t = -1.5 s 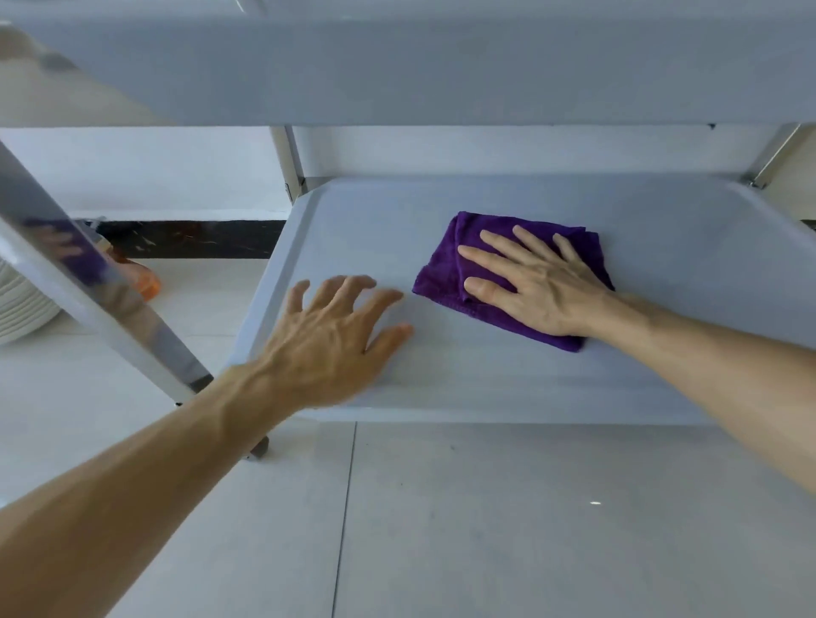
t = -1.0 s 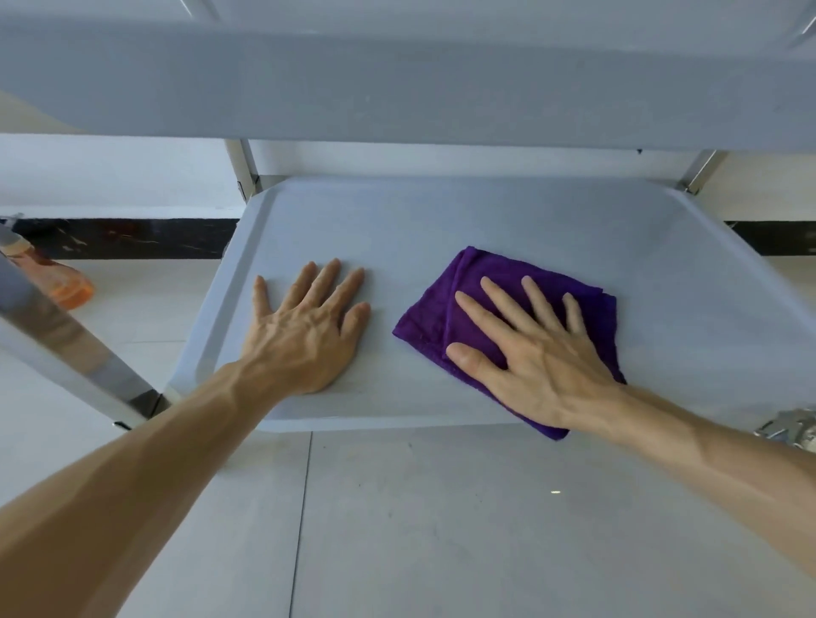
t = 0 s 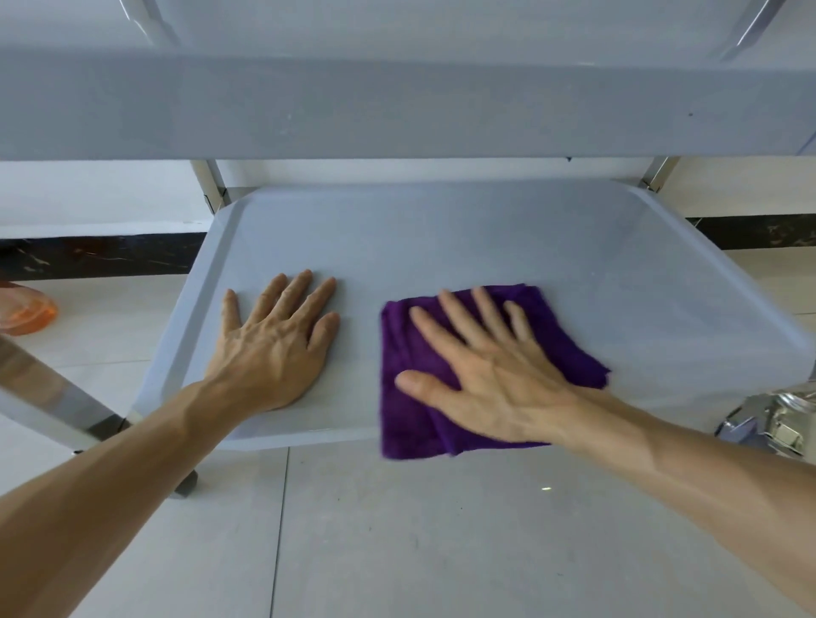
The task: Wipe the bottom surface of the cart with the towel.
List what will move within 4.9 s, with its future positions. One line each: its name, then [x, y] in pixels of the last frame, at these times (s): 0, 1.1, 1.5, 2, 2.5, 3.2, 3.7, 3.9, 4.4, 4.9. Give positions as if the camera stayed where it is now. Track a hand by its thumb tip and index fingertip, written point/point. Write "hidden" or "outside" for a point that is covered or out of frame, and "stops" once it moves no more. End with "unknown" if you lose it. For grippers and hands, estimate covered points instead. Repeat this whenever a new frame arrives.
purple towel: [478, 370] [495, 259] [386, 223] [421, 221] [564, 260] [493, 268] [473, 348] [501, 406] [605, 344] [525, 373]
left hand: [330, 310]/[327, 269] [332, 310]/[328, 270] [334, 309]/[328, 269] [331, 307]/[326, 269] [322, 314]/[319, 273] [293, 315]/[295, 278] [341, 322]/[345, 280] [341, 320]/[344, 278] [347, 313]/[348, 274] [344, 307]/[346, 269]
right hand: [407, 378]/[416, 305] [458, 245]/[457, 221] [313, 219]/[346, 188] [376, 218]/[385, 192] [514, 241]/[527, 217] [433, 254]/[458, 223] [414, 357]/[417, 293] [460, 463]/[440, 375] [551, 320]/[548, 280] [504, 449]/[472, 369]

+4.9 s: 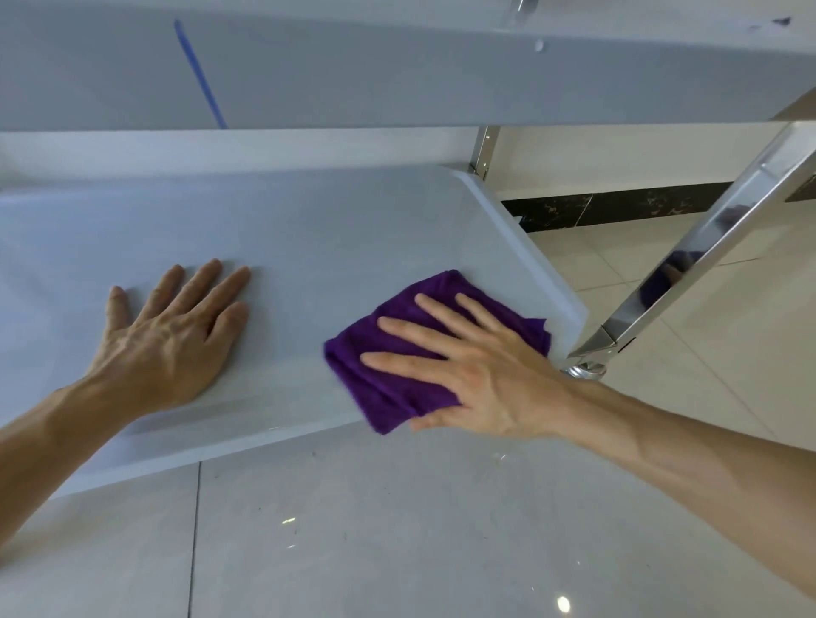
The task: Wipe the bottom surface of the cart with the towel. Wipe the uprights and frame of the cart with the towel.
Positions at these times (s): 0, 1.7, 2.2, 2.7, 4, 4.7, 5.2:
purple towel: [427, 347] hidden [382, 326] [509, 413] [736, 182] [683, 225] [668, 366]
left hand: [235, 300]/[238, 260] [231, 295]/[238, 251] [234, 298]/[237, 255] [235, 301]/[240, 263] [388, 328]/[397, 273] [388, 323]/[395, 271] [387, 324]/[393, 281]

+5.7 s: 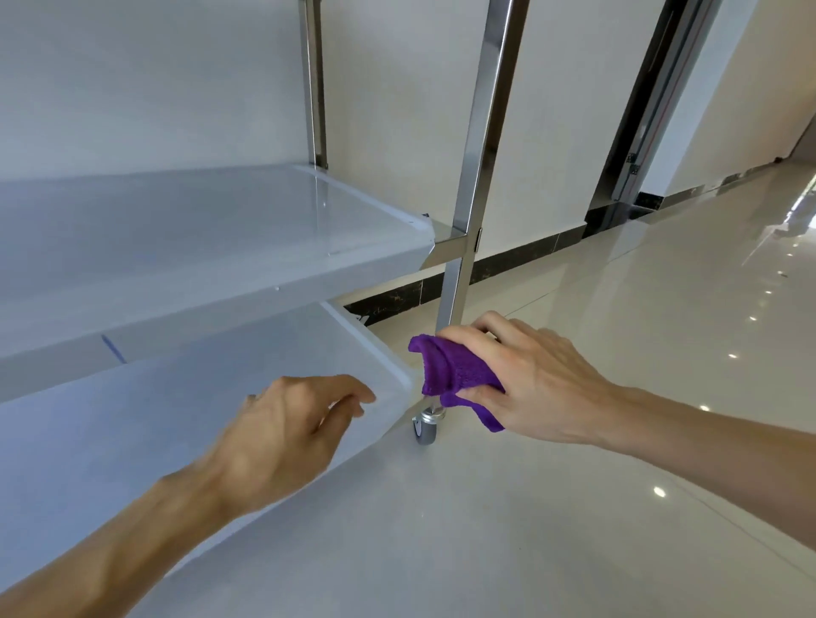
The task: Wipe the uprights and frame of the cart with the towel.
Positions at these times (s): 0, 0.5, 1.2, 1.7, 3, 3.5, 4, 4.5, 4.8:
purple towel: [455, 372] [540, 359] [597, 331] [627, 329] hidden hidden hidden hidden hidden
three-tier steel cart: [153, 274] [153, 274] [120, 259] [58, 316] outside outside stops
left hand: [351, 394]/[375, 394] [510, 154]/[485, 125] [541, 154]/[532, 144] [703, 203]/[682, 230] unknown
right hand: [456, 389]/[438, 332] [549, 369]/[526, 316] [598, 333]/[583, 295] [628, 324]/[612, 270] unknown

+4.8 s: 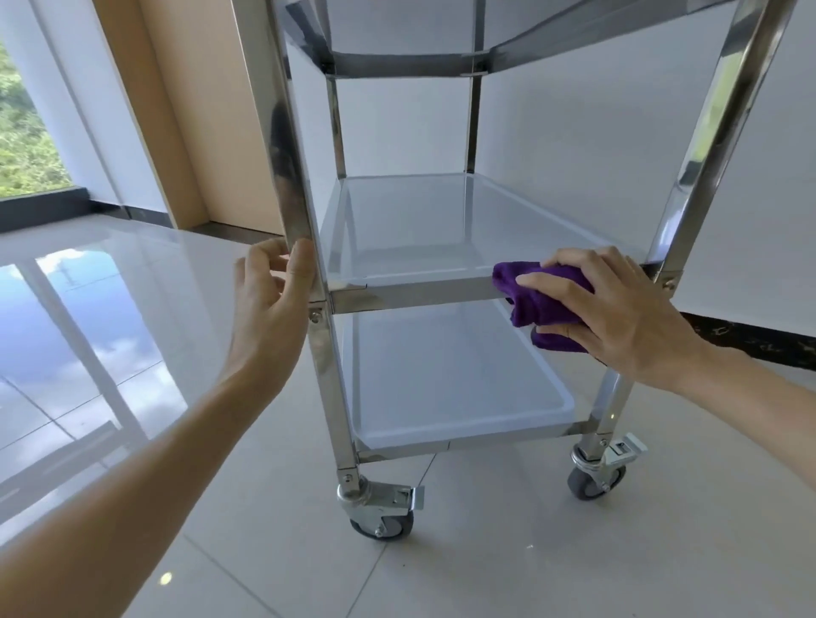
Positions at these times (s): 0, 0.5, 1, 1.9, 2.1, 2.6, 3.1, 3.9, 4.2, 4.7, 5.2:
purple towel: [546, 299] [435, 429] [381, 474] [398, 457] [371, 466] [538, 429] [476, 411] outside [330, 20] [458, 0] [376, 32]
left hand: [305, 240]/[307, 254] [333, 350]/[301, 296] [330, 356]/[298, 307] [332, 373]/[300, 315] [327, 369]/[293, 321] [328, 366]/[297, 319] [307, 319]/[284, 279] [293, 43]/outside [265, 106]/outside [252, 85]/outside [255, 91]/outside
right hand: [544, 322]/[528, 272] [414, 430]/[403, 391] [372, 470]/[348, 415] [396, 464]/[382, 406] [377, 459]/[349, 410] [539, 438]/[520, 384] [476, 419]/[440, 364] outside outside [428, 4]/outside [346, 26]/outside

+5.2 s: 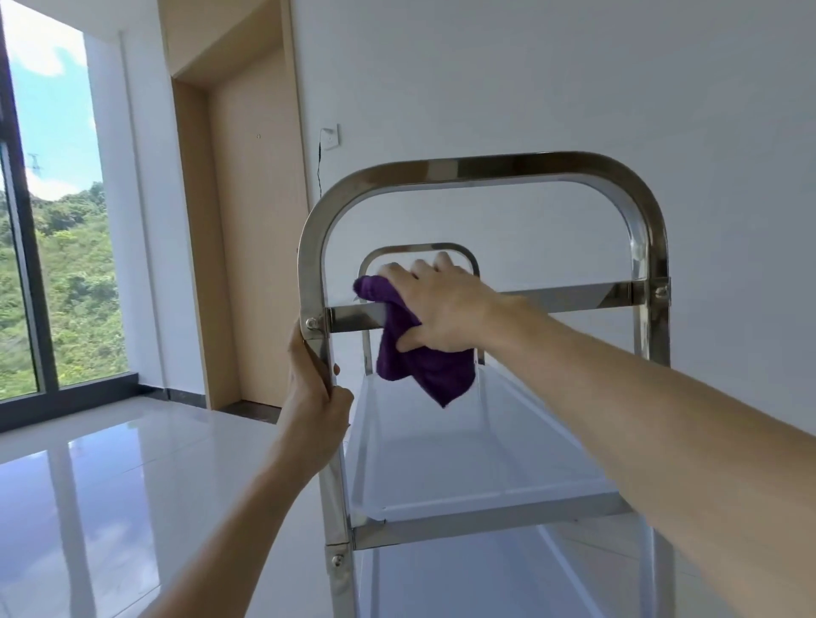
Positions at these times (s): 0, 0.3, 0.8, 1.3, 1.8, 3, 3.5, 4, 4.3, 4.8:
purple towel: [413, 344] [437, 335] [567, 327] [616, 259] [570, 280] [583, 589] outside outside outside [418, 513]
three-tier steel cart: [465, 427] [465, 427] [465, 427] [465, 427] [465, 427] [387, 448] [368, 451] [349, 448] [333, 447] [323, 452]
left hand: [334, 390]/[316, 310] [320, 390]/[300, 313] [304, 394]/[285, 320] [308, 337]/[267, 260] [517, 162]/[519, 86] [539, 250]/[533, 190] [550, 435]/[515, 348] [459, 446]/[426, 364] [409, 450]/[376, 367] [327, 469]/[281, 386]
right hand: [394, 344]/[383, 278] [421, 337]/[400, 273] [562, 334]/[556, 268] [597, 254]/[660, 183] [557, 252]/[588, 221] [553, 588]/[561, 507] [510, 597]/[541, 547] outside outside [409, 522]/[398, 466]

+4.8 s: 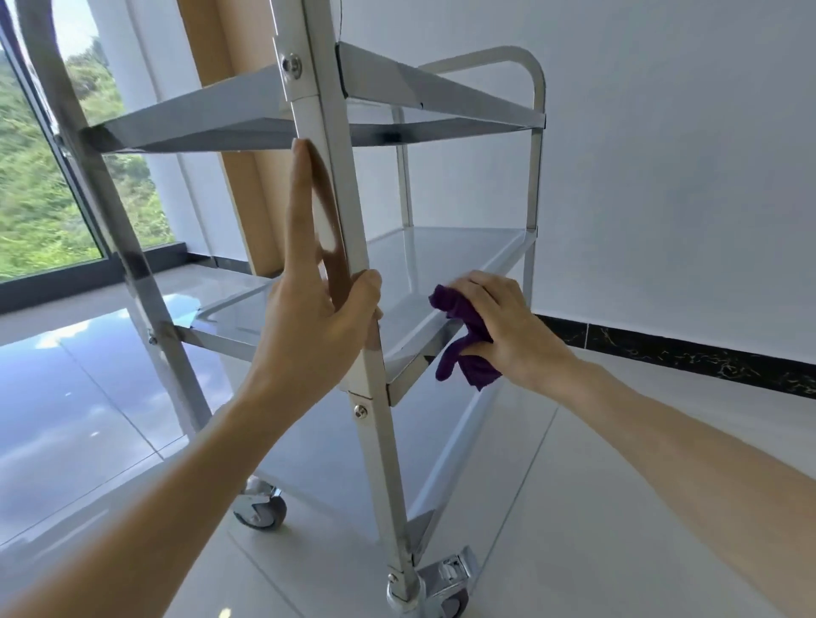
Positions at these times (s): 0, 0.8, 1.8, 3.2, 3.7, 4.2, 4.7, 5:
purple towel: [465, 336] [420, 323] [438, 344] outside [424, 125] [723, 65] [745, 82] [695, 82]
three-tier steel cart: [363, 287] [319, 300] [438, 304] [623, 294] stops
left hand: [369, 269]/[304, 151] [185, 251]/[65, 161] [147, 253]/[58, 182] [378, 209]/[348, 181] [375, 229]/[365, 198] [364, 229]/[350, 208] [506, 8]/outside [587, 38]/[571, 41]
right hand: [455, 345]/[444, 291] [419, 335]/[415, 301] [446, 363]/[453, 330] [579, 29]/outside [385, 118]/[373, 1] [654, 94]/outside [691, 100]/outside [645, 92]/outside

